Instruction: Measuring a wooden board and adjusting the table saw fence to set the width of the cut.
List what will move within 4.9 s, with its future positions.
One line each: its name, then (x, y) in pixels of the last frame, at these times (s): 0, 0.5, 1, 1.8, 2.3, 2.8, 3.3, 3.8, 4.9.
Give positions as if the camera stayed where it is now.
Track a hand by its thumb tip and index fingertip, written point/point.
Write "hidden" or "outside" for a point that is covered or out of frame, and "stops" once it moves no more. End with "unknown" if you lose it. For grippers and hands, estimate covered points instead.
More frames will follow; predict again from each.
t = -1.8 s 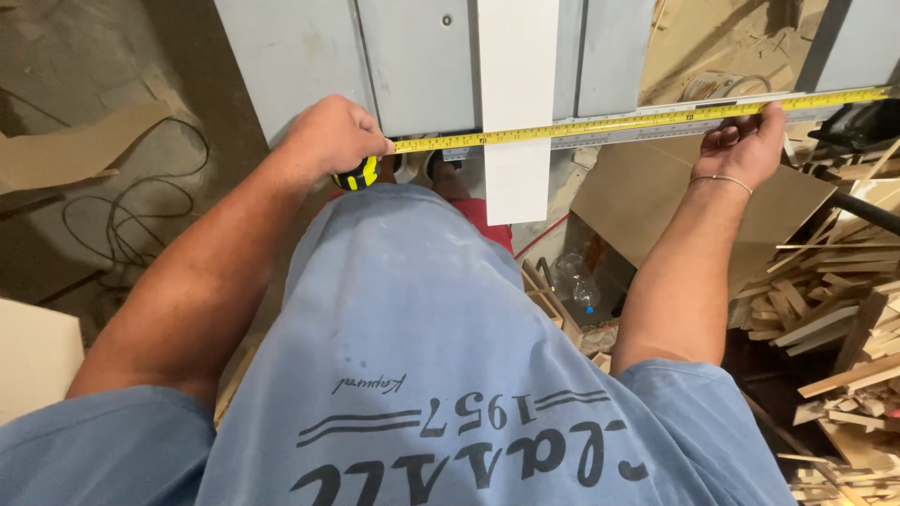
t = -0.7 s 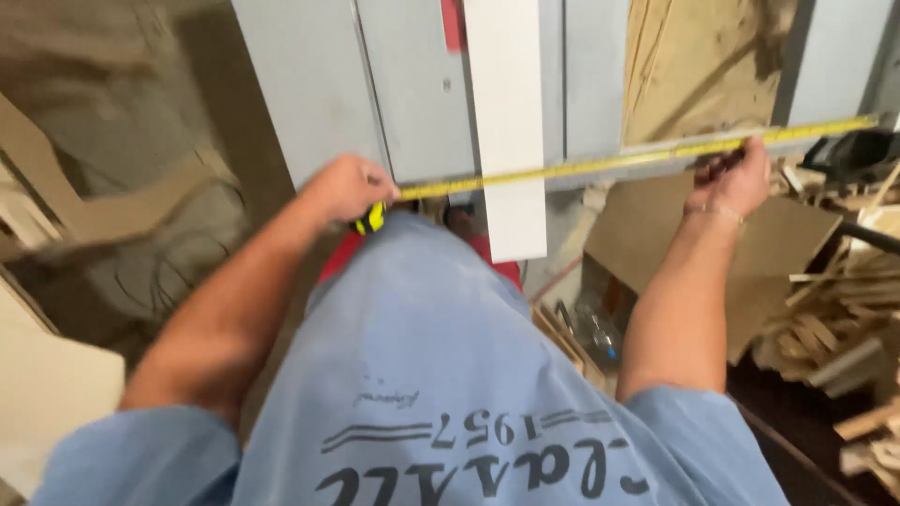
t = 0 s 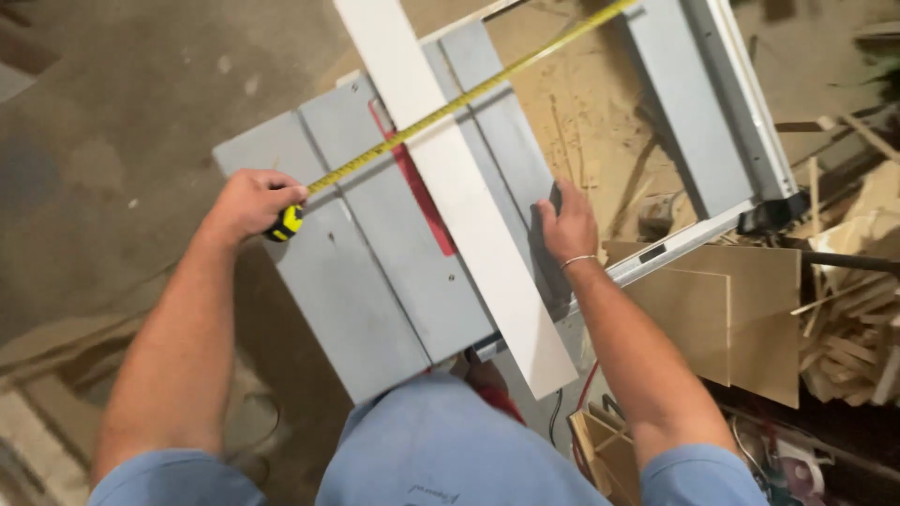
yellow and black tape measure: (285, 222) (282, 141) (275, 126) (275, 129) (278, 133) (274, 126) (274, 126) (282, 134) (277, 125)
left hand: (304, 195)/(305, 196) (303, 114)/(302, 123) (301, 100)/(299, 113) (300, 101)/(298, 115) (303, 108)/(302, 112) (299, 102)/(299, 111) (297, 101)/(299, 109) (298, 105)/(299, 108) (302, 98)/(301, 106)

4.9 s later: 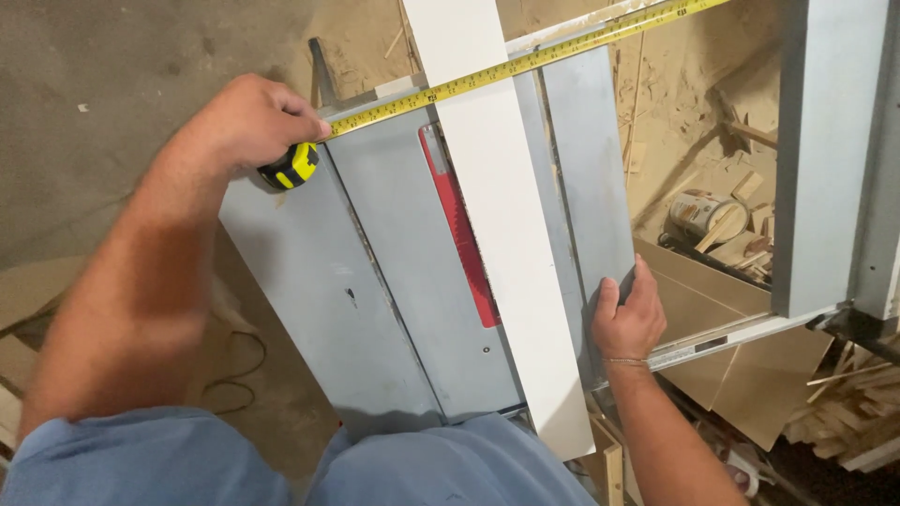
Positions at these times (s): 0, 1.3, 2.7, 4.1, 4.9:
yellow and black tape measure: (290, 166) (291, 172) (293, 204) (455, 503) (451, 494)
left hand: (328, 129)/(325, 135) (328, 135)/(323, 136) (317, 165)/(313, 158) (468, 464)/(459, 449) (462, 450)/(454, 445)
right hand: (611, 282)/(640, 259) (611, 283)/(638, 258) (612, 281)/(642, 260) (702, 342)/(696, 343) (706, 345)/(703, 350)

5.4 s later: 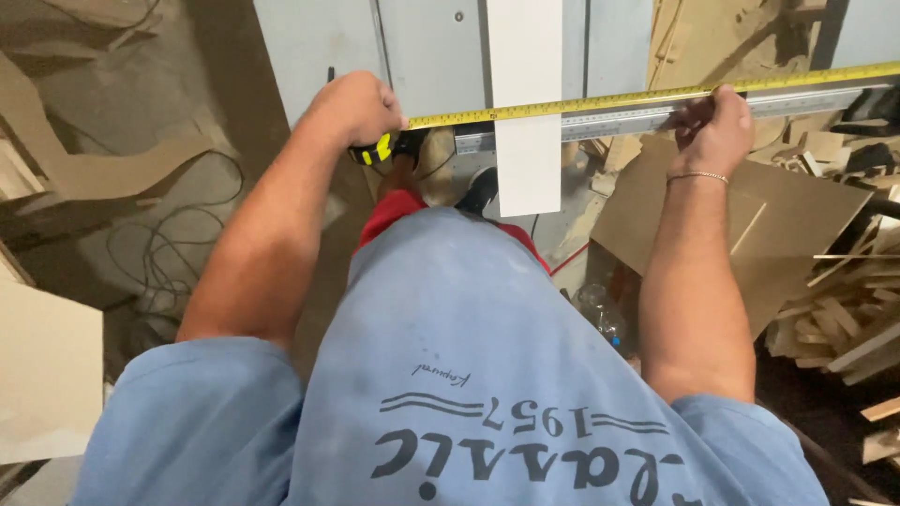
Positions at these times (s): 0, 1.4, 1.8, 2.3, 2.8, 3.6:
yellow and black tape measure: (374, 148) (377, 193) (411, 180) (373, 19) (448, 11) hidden
left hand: (401, 126)/(396, 131) (417, 161)/(412, 156) (446, 142)/(444, 133) outside outside outside
right hand: (720, 92)/(714, 103) (720, 66)/(714, 84) (450, 136)/(459, 131) (680, 115)/(667, 119) outside outside/(853, 130)

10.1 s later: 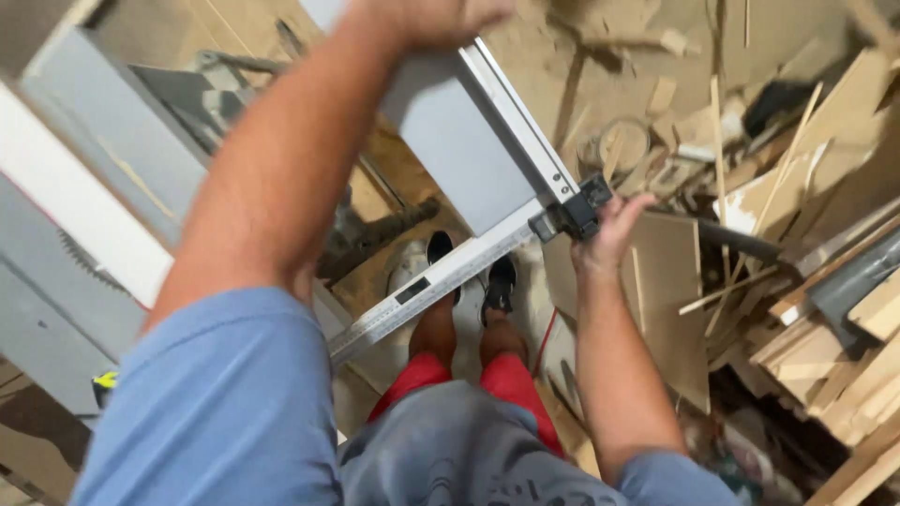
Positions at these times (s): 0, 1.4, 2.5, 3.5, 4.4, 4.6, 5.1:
yellow and black tape measure: (105, 388) outside outside outside outside outside outside
aluminum saw fence with black locking handle: (499, 96) (240, 310) stops
left hand: (516, 66)/(492, 18) outside/(134, 476) (175, 449)/(187, 433) (150, 441)/(164, 441) (126, 465)/(128, 475) (132, 461)/(140, 466) (133, 473)/(128, 484)
right hand: (663, 205)/(600, 202) (149, 487)/(161, 476) (392, 273)/(395, 276) (442, 236)/(455, 257) (432, 254)/(432, 259) (426, 260)/(428, 267) (434, 259)/(441, 267)

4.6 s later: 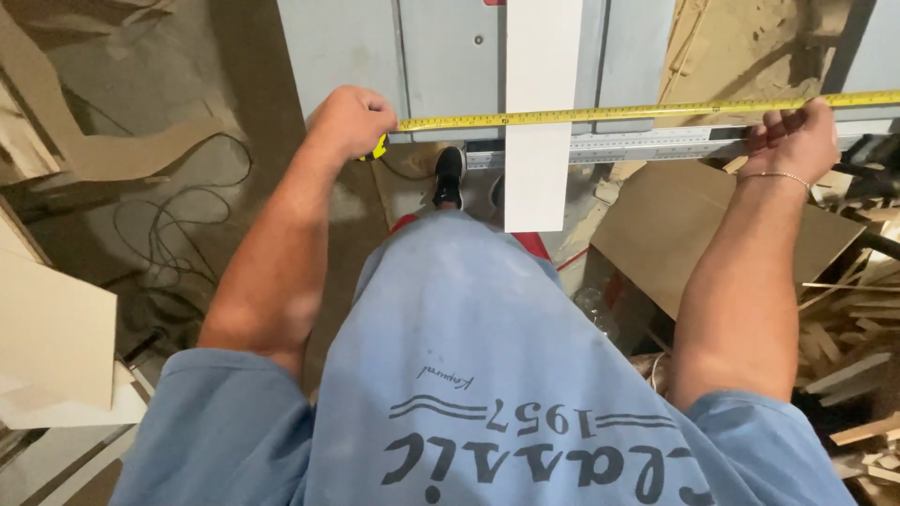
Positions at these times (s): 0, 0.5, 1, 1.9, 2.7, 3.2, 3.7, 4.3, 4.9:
yellow and black tape measure: (375, 146) (377, 156) (377, 156) (377, 156) (379, 157) (379, 155) (380, 156) (308, 111) outside
left hand: (386, 124)/(391, 134) (384, 136)/(381, 144) (382, 135)/(378, 143) (385, 134)/(391, 142) (385, 132)/(389, 142) (383, 133)/(388, 142) (384, 132)/(385, 141) (327, 84)/(330, 88) outside
right hand: (808, 106)/(802, 114) (809, 111)/(801, 123) (810, 112)/(801, 121) (809, 115)/(803, 123) (810, 115)/(801, 133) (814, 112)/(805, 125) (823, 110)/(808, 124) (813, 47)/(759, 60) outside

